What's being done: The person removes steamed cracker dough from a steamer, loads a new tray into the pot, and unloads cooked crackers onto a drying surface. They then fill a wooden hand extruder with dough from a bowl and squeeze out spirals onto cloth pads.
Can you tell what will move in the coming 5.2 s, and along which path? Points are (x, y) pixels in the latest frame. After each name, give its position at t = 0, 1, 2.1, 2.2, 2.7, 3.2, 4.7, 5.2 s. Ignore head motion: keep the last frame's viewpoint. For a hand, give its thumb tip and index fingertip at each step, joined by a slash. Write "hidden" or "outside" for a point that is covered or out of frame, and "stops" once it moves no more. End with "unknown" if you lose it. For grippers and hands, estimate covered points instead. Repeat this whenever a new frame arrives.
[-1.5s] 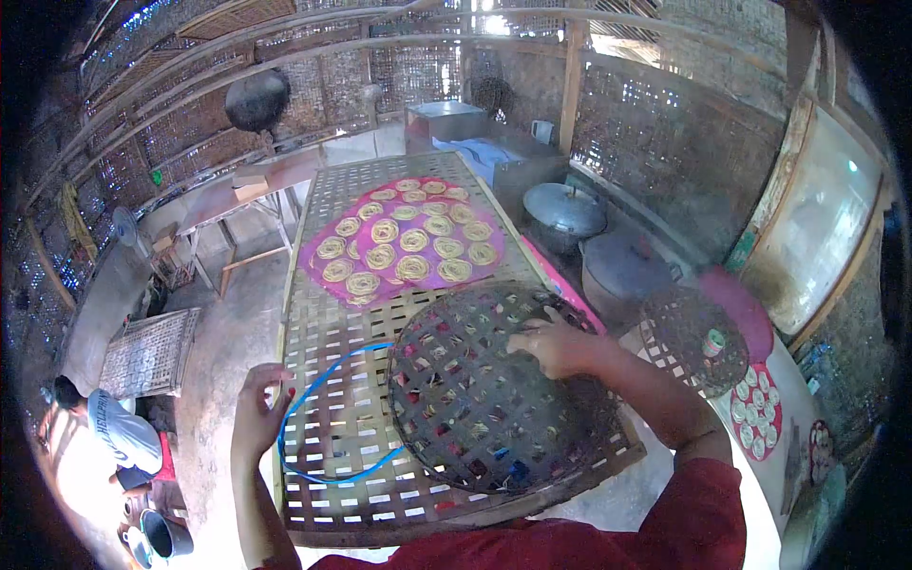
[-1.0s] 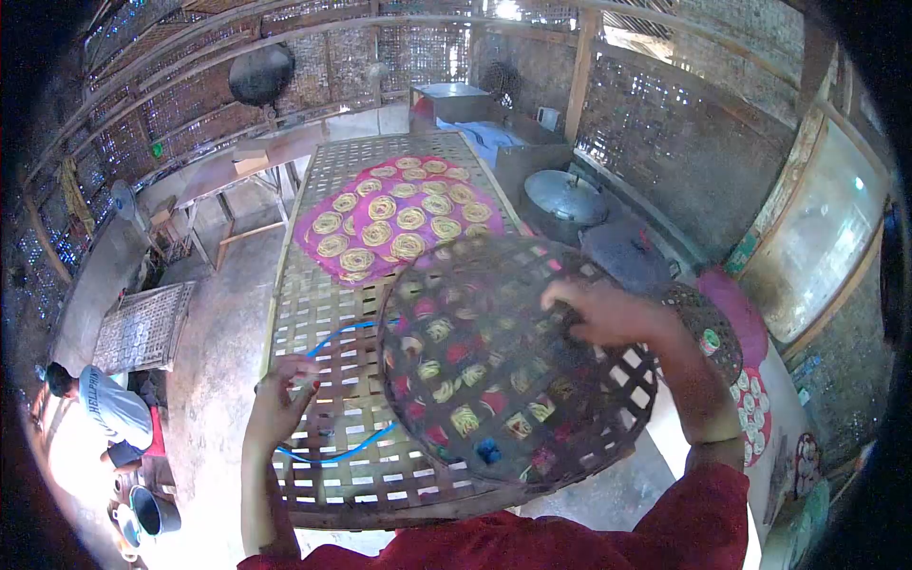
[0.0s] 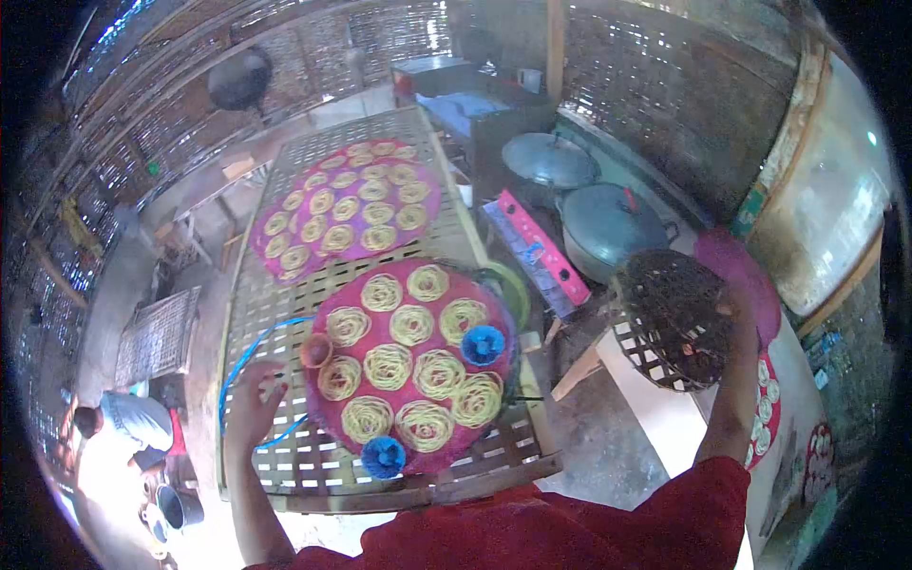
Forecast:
round woven bamboo tray: (675, 316) (693, 309) stops
small blue cup: (483, 345) (488, 349) (372, 454) (369, 433) (639, 350) (728, 332) stops
small blue cup: (382, 456) (382, 456) (372, 470) (354, 433) hidden hidden hidden hidden
small orange cup: (315, 351) (270, 355) (315, 385) (323, 416) hidden hidden hidden hidden
red mesh pad with cracker spirals: (410, 365) (410, 365) (410, 365) (410, 365) (410, 365) (410, 365) (407, 361) (312, 225)
left hand: (285, 389)/(278, 368) (284, 371)/(280, 333) (333, 409)/(332, 348) (340, 448)/(335, 376) (436, 478)/(430, 382) (332, 414)/(303, 348) (287, 384)/(284, 385) (178, 217)/(181, 223)
right hand: (716, 300)/(719, 287) (465, 373)/(466, 341) (361, 483)/(338, 454) (348, 472)/(329, 430) (621, 393)/(642, 343) (732, 322)/(734, 318) (484, 296)/(488, 291) (365, 129)/(370, 134)

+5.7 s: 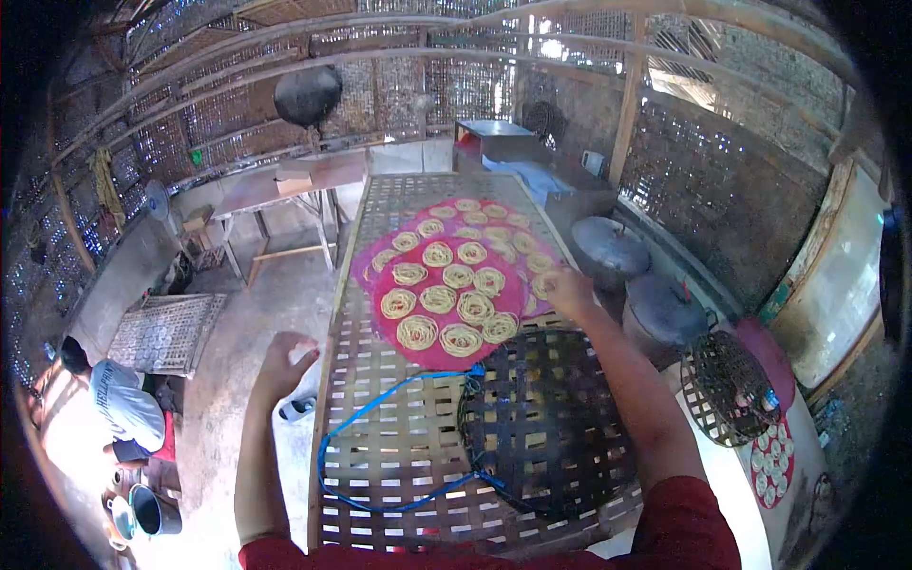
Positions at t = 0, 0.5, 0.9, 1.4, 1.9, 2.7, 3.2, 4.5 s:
dark woven tray with cord handles: (553, 423) (553, 423) (553, 423) (621, 450) (768, 562) (841, 421) (824, 432) (815, 428)
left hand: (316, 355)/(310, 347) (289, 478)/(283, 460) (327, 441)/(314, 427) (296, 376)/(297, 344) unknown
right hand: (549, 287)/(549, 283) (655, 366)/(655, 366) (670, 445)/(660, 440) (806, 393)/(786, 377) unknown

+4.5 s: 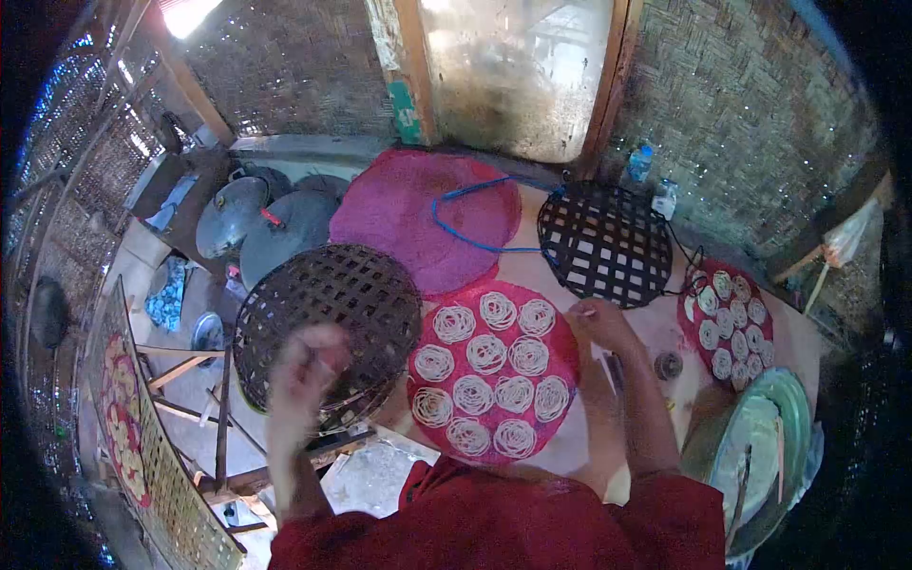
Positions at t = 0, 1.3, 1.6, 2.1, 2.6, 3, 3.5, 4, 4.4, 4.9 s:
round pink mesh pad: (423, 221) (423, 221) (404, 215) (406, 215) (440, 204) (486, 336) (506, 364) (502, 374) (494, 374) (503, 373)
left hand: (344, 361)/(342, 340) (368, 456)/(363, 441) (359, 456)/(355, 439) (364, 454)/(366, 438) (368, 453)/(370, 442) (417, 429)/(413, 402) (431, 404)/(435, 390) (431, 447)/(435, 429) (426, 446)/(429, 427) (439, 459)/(447, 440)
right hand: (579, 313)/(579, 310) (430, 253)/(430, 244) (442, 260)/(443, 251) (449, 256)/(455, 252) (476, 171)/(468, 160) (548, 414)/(538, 408) (550, 442)/(545, 433) (569, 437)/(565, 430) (565, 418)/(562, 410) (579, 429)/(575, 421)

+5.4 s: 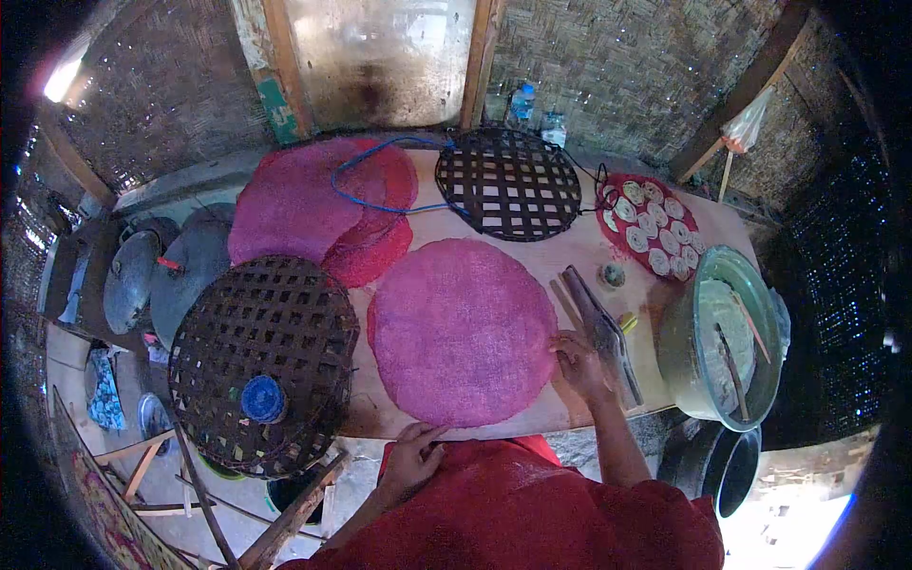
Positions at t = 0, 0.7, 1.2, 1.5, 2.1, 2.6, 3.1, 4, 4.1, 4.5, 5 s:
round pink mesh pad: (462, 332) (457, 312) stops
wooden extruder handle with brass barrel: (596, 338) (596, 338) (569, 351) (494, 428) (677, 285) (733, 231) (641, 262) (753, 273) (765, 287) (799, 320) (805, 298)
wooden extruder handle with plunger: (604, 333) (604, 333) (575, 343) (501, 412) (794, 269) (784, 272) (769, 260) (735, 235) (730, 232) (757, 256) (753, 283)
narrow dough knife: (731, 370) (731, 370) (731, 370) (731, 370) (731, 370) (731, 370) (743, 344) (735, 376) (751, 363) (780, 324) (790, 287)
left hand: (442, 448)/(445, 426) (413, 440)/(411, 424) (492, 386)/(495, 353) (533, 447)/(551, 417) (664, 352)/(673, 325) (731, 260)/(731, 241) (663, 290)/(654, 255) (764, 283)/(759, 255) (767, 285)/(769, 265) (792, 313)/(800, 293) (800, 302)/(807, 278)
right hand: (559, 355)/(553, 350) (612, 352)/(633, 330) (601, 404)/(602, 376) (590, 412)/(589, 408) (793, 295)/(815, 250) (822, 302)/(814, 292) (761, 360)/(759, 349) (772, 379)/(764, 366) (795, 376)/(786, 365) (811, 359)/(812, 338) (813, 360)/(828, 339)

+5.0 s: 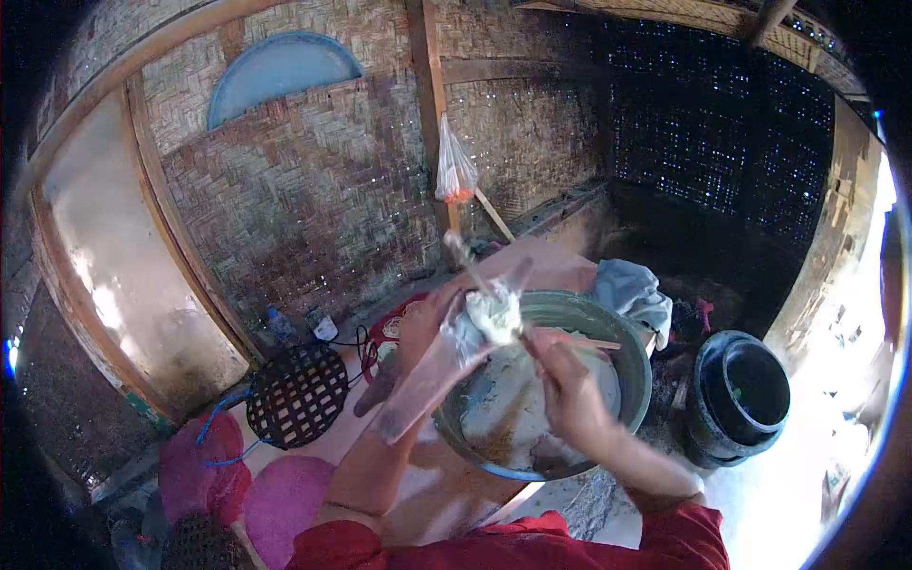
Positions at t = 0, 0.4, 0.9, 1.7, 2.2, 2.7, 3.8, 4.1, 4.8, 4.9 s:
wooden extruder handle with brass barrel: (477, 322) (468, 312) (475, 344) (464, 305) (457, 285) (247, 322) (273, 550) (250, 556) (281, 538) (274, 543)
wooden extruder handle with plunger: (382, 382) (365, 369) (352, 357) (377, 366) (359, 350) (375, 438) (279, 508) (220, 509) (276, 515) (269, 520)
narrow dough knife: (499, 306) (508, 341) (508, 348) (491, 308) (497, 340) (575, 389) (575, 389) hidden hidden hidden
left hand: (483, 328)/(469, 298) (452, 299)/(446, 293) (484, 350)/(468, 314) (482, 309)/(463, 284) (445, 280)/(437, 270) (259, 336)/(269, 327) (291, 559)/(293, 550) (147, 527)/(146, 471) (215, 511)/(221, 494) (207, 516)/(213, 500)
right hand: (557, 364)/(546, 328) (547, 390)/(534, 364) (574, 385)/(545, 351) (568, 370)/(545, 330) (558, 393)/(540, 363) (455, 477)/(429, 444) (325, 540)/(284, 507) (331, 532)/(325, 546) (312, 525)/(340, 534) (309, 531)/(335, 540)

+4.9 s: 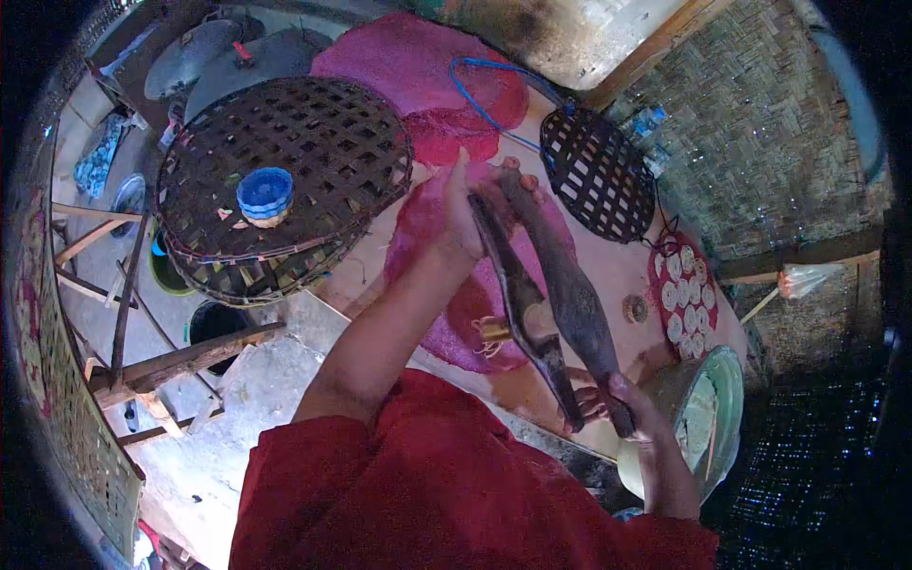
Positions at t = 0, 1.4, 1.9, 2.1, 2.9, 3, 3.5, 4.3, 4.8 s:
wooden extruder handle with brass barrel: (527, 311) (575, 306) (589, 299) (592, 313) (607, 279) (574, 274) (544, 267) (529, 269) (571, 256)
wooden extruder handle with plunger: (574, 299) (608, 301) (621, 292) (622, 307) (644, 277) (608, 270) (579, 260) (556, 256) (598, 247)
left hand: (452, 152)/(513, 167) (511, 165)/(555, 187) (525, 144)/(569, 168) (524, 169)/(566, 191) (548, 86)/(591, 127) (510, 110)/(550, 142) (454, 113)/(495, 137) (439, 114)/(474, 140) (497, 102)/(529, 130)
right hand: (614, 380)/(570, 377) (643, 346)/(607, 365) (656, 352)/(626, 373) (660, 363)/(630, 384) (681, 322)/(631, 335) (646, 308)/(603, 336) (626, 288)/(595, 332) (609, 289)/(584, 329) (638, 278)/(610, 313)

